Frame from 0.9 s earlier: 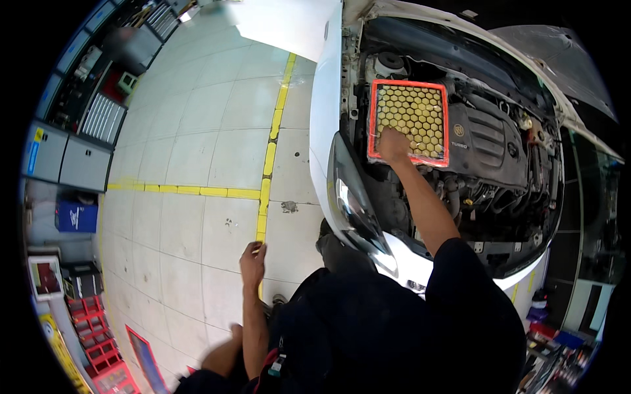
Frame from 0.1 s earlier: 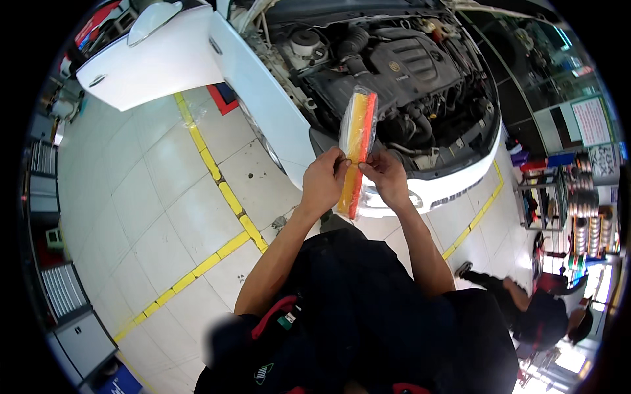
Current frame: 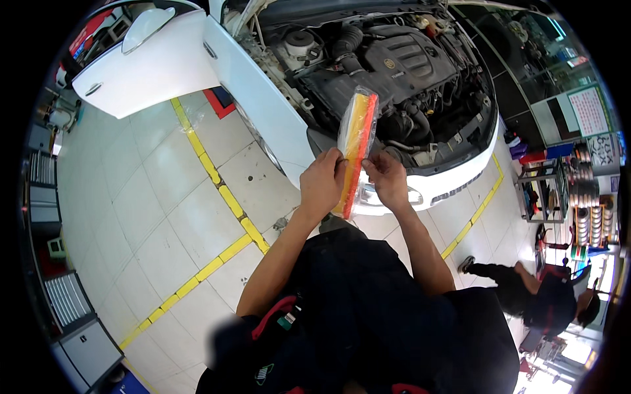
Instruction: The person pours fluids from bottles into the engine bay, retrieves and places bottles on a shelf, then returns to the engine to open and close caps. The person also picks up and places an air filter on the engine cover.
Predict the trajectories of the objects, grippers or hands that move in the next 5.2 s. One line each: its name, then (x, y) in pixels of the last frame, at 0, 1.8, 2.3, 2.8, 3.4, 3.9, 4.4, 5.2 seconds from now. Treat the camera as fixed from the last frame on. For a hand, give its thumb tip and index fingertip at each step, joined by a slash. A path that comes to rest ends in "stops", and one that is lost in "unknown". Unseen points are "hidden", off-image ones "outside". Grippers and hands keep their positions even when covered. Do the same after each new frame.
yellow air filter with orange frame: (357, 153) (370, 181) (380, 144) (347, 87) (394, 118) (429, 196) (417, 208) (358, 127)
clear plastic wrapper: (355, 148) (371, 186) (293, 170) (312, 151) (176, 141) (179, 125) hidden hidden
black air filter housing cover: (333, 92) (333, 92) (333, 92) (333, 92) (333, 92) (333, 92) (351, 98) (361, 56)
left hand: (344, 162)/(339, 160) (314, 162)/(316, 148) (267, 169)/(269, 160) (323, 160)/(317, 154) (173, 157)/(177, 165) (228, 130)/(230, 132) (335, 116)/(331, 124) (336, 50)/(332, 60)
right hand: (363, 164)/(368, 167) (415, 195)/(417, 169) (441, 172)/(437, 153) (388, 126)/(382, 119) (422, 160)/(421, 158) (426, 243)/(422, 236) (417, 243)/(411, 241) (362, 146)/(355, 152)

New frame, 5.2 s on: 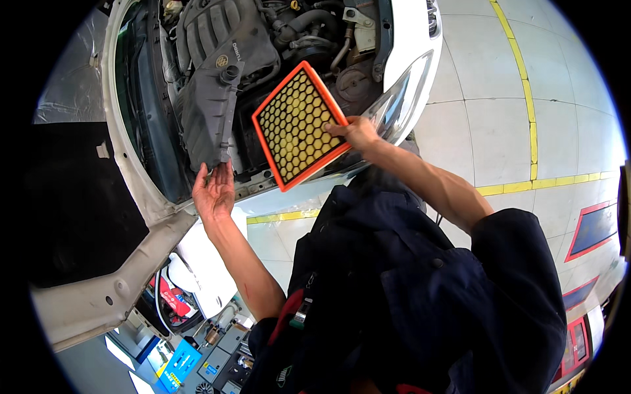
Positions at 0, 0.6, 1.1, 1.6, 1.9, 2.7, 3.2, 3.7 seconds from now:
yellow air filter with orange frame: (300, 125) (324, 108) (281, 125) (270, 121) (272, 119) (271, 120) (304, 121) (304, 121)
black air filter housing cover: (209, 116) (208, 122) (205, 121) (208, 132) (208, 127) (208, 129) (255, 122) (267, 119)
left hand: (203, 165)/(216, 160) (197, 171)/(216, 165) (190, 174)/(207, 170) (194, 185)/(214, 180) (193, 182)/(214, 178) (191, 180)/(212, 178) (260, 157)/(269, 158) (334, 203)/(333, 202)
right hand: (324, 128)/(333, 128) (367, 127)/(370, 118) (299, 89)/(299, 90) (277, 90)/(288, 74) (292, 96)/(296, 91) (299, 100)/(302, 90) (323, 99)/(322, 96) (460, 158)/(461, 158)

